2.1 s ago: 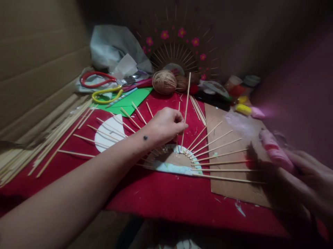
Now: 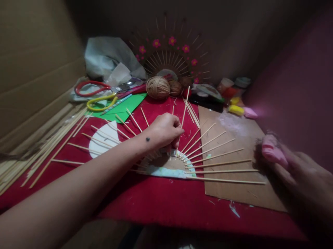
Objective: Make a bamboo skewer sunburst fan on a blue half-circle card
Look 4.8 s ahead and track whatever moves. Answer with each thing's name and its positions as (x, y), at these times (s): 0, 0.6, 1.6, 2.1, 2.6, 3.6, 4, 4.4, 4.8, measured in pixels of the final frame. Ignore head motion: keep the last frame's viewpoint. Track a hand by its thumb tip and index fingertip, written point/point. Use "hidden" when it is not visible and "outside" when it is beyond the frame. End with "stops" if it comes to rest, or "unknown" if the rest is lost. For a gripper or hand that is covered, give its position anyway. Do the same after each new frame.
pink hot glue gun: hidden (271, 156) (276, 164) stops
bamboo skewer: (183, 119) (185, 123) (187, 126) (187, 126) (188, 129) (186, 138) (189, 134) stops
left hand: (183, 133)/(180, 136) (182, 134)/(181, 140) (185, 137)/(184, 140) (183, 138)/(183, 141) (184, 139)/(183, 143) (174, 150)/(172, 153) (174, 152)/(172, 155) stops

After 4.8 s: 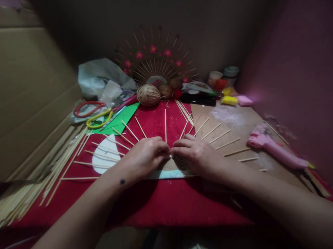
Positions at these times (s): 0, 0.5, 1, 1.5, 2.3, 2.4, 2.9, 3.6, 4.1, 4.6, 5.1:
left hand: (168, 154)/(168, 158) (171, 157)/(169, 163) (171, 161)/(173, 166) (172, 168)/(176, 167) (168, 166)/(172, 164) (167, 167)/(172, 165) (167, 168)/(174, 168) (159, 159)/(163, 158) (157, 148)/(154, 154) (179, 152)/(184, 156) (185, 154)/(181, 147)
right hand: (180, 153)/(172, 155) (181, 153)/(175, 156) (178, 157)/(173, 157) (176, 158)/(174, 159) (178, 158)/(173, 159) (177, 159)/(173, 159) (176, 161)/(177, 162) (181, 156)/(174, 153) (188, 144)/(189, 149) (184, 157)/(183, 162) (189, 157)/(186, 159)

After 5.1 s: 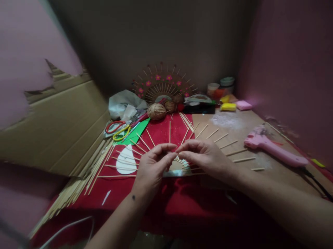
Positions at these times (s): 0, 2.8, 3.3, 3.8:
pink hot glue gun: (273, 149) hidden (238, 128) (227, 151)
left hand: (177, 153)/(176, 149) (148, 123)/(151, 122) (148, 123)/(148, 126) (151, 129)/(154, 131)

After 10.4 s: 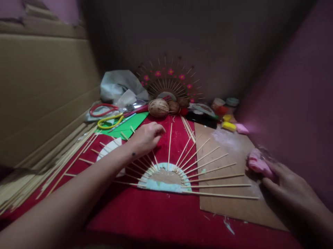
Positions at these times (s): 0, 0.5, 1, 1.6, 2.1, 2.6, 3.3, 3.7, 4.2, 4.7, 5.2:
pink hot glue gun: (261, 165) (256, 169) (269, 174) stops
bamboo skewer: hidden hidden hidden (191, 141) (180, 142) (184, 136) (184, 144) (182, 144) (181, 146) stops
left hand: (161, 134)/(165, 135) (190, 127)/(185, 129) (186, 125)/(183, 127) (183, 163)/(178, 168) (173, 159)/(171, 163) (171, 162)/(167, 169) (169, 157)/(168, 162) (166, 162)/(168, 164) (171, 166)/(171, 168) (171, 165)/(172, 166) (171, 171)/(169, 176)
right hand: (263, 170)/(258, 158) (270, 173)/(266, 157) (289, 187)/(279, 169) (189, 154)/(191, 160) (171, 151)/(179, 151) (183, 137)/(186, 138) (176, 156)/(177, 162) (174, 157)/(173, 164) stops

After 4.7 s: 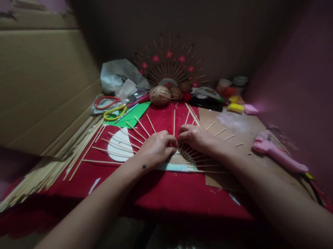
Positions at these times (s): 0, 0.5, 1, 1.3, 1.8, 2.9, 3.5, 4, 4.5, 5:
bamboo skewer: hidden hidden hidden hidden hidden hidden hidden hidden (191, 110) (197, 91)
left hand: (175, 148)/(176, 149) (175, 153)/(174, 158) (176, 156)/(176, 160) (177, 155)/(176, 160) (175, 156)/(176, 160) (172, 151)/(173, 155) (174, 124)/(166, 131) (155, 113)/(153, 120) (153, 112)/(150, 118) (155, 114)/(154, 118)
right hand: (179, 141)/(179, 148) (179, 141)/(178, 147) (180, 141)/(177, 145) (180, 143)/(179, 146) (178, 149)/(181, 151) (181, 146)/(176, 148) (199, 113)/(200, 116) (185, 112)/(188, 109) (186, 104)/(189, 103) (196, 96)/(197, 97)

